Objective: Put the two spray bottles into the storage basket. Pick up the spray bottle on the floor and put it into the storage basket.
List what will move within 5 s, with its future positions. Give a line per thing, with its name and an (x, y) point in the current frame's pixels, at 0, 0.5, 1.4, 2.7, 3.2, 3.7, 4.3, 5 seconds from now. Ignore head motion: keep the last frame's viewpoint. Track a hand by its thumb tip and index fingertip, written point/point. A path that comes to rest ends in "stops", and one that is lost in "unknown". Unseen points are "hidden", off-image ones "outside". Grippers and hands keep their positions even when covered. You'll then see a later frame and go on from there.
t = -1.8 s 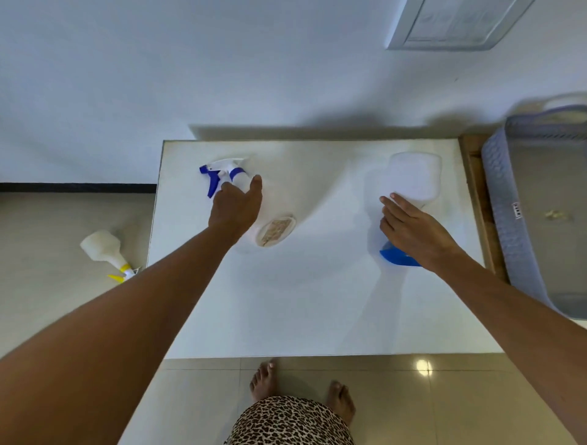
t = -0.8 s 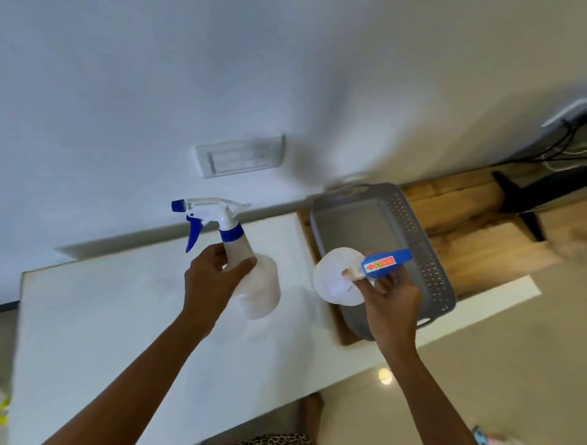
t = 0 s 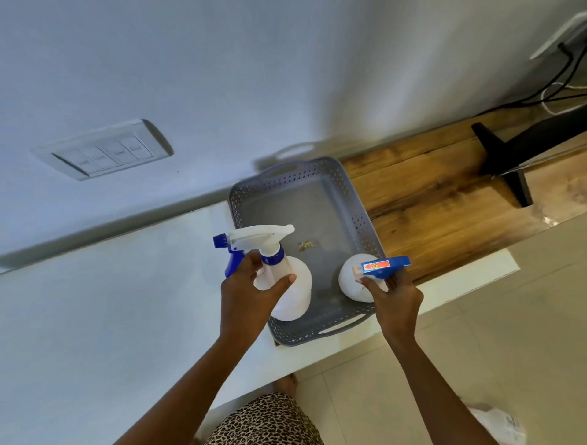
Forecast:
spray bottle with white head and dark blue trigger: (283, 277) (291, 289) (297, 297) stops
spray bottle with light blue and pink head: (500, 426) (500, 426) (500, 426) (500, 426) (500, 426) (493, 423) (520, 419) outside
left hand: (288, 273)/(264, 250) (301, 296)/(279, 272) (275, 340)/(261, 319) outside outside (468, 412)/(460, 395) (517, 426)/(509, 402) outside
right hand: (360, 278)/(380, 268) (329, 294)/(361, 250) (299, 302)/(300, 272) outside outside (478, 422)/(476, 407) (525, 429)/(533, 423) outside

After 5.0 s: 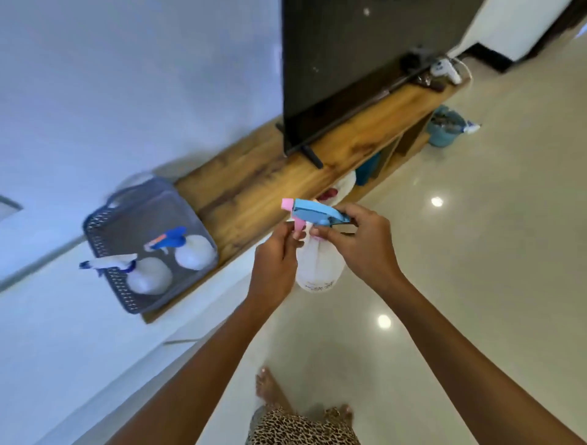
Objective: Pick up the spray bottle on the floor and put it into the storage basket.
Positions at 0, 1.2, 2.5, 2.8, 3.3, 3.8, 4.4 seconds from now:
spray bottle with light blue and pink head: (317, 250) (164, 214) (179, 213) stops
left hand: (296, 227)/(303, 222) (78, 204)/(71, 197) outside outside outside outside outside
right hand: (311, 228)/(324, 216) (147, 199)/(149, 193) (36, 241)/(30, 219) outside outside outside outside

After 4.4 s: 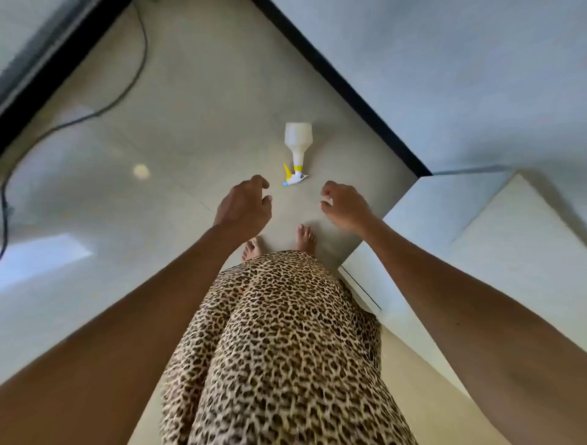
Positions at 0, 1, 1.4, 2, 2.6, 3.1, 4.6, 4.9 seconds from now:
spray bottle with yellow trigger and blue nozzle: (298, 148) (300, 143) (297, 133) (562, 146) hidden outside outside outside
left hand: (268, 191)/(265, 179) (260, 177)/(256, 168) (270, 148)/(273, 128) unknown
right hand: (326, 199)/(325, 190) (298, 170)/(299, 175) (308, 153)/(285, 144) unknown

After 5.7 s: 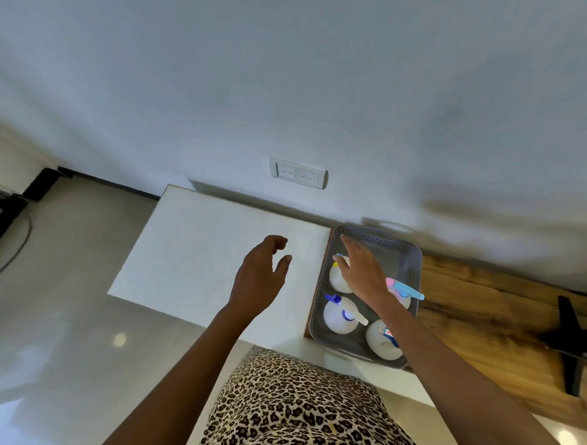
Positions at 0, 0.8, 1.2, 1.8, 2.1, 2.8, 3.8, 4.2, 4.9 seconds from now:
left hand: (284, 256)/(281, 240) outside outside outside outside outside outside outside outside
right hand: (333, 255)/(340, 235) outside outside outside outside outside outside outside outside

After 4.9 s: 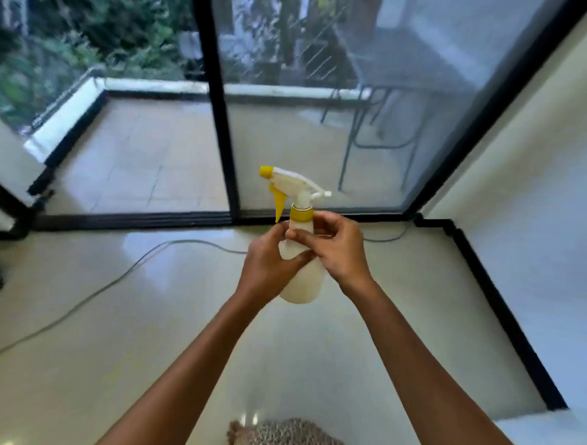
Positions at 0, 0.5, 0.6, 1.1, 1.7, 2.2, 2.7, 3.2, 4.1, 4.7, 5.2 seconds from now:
spray bottle with yellow trigger and yellow nozzle: (301, 252) outside outside hidden hidden hidden hidden outside outside stops
left hand: (316, 252)/(304, 233) outside outside unknown
right hand: (286, 233)/(298, 216) outside outside unknown

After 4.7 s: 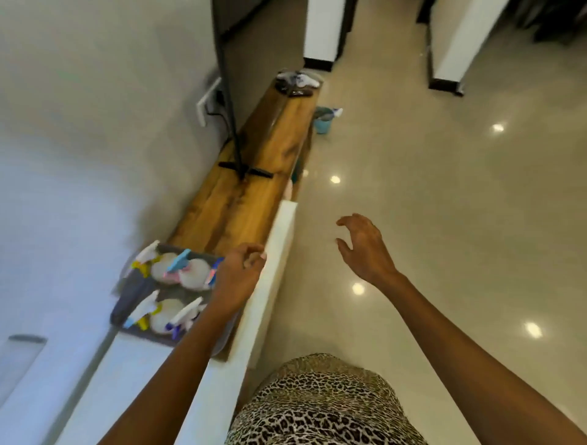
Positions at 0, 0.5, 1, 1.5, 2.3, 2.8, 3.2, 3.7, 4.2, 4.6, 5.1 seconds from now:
spray bottle with white head and yellow collar: hidden (556, 416) (556, 416) (556, 416) (548, 417) outside outside outside outside (422, 354) (185, 336)
left hand: (272, 248)/(273, 241) (556, 267)/(553, 264) outside outside (502, 397)/(497, 391) (559, 392)/(556, 386) outside outside outside/(573, 261) (400, 329)/(363, 303) (181, 323)/(155, 313)
right hand: (346, 239)/(346, 221) outside outside outside (530, 424)/(521, 421) (582, 412)/(576, 404) outside outside outside (408, 327)/(385, 297) (139, 313)/(145, 300)

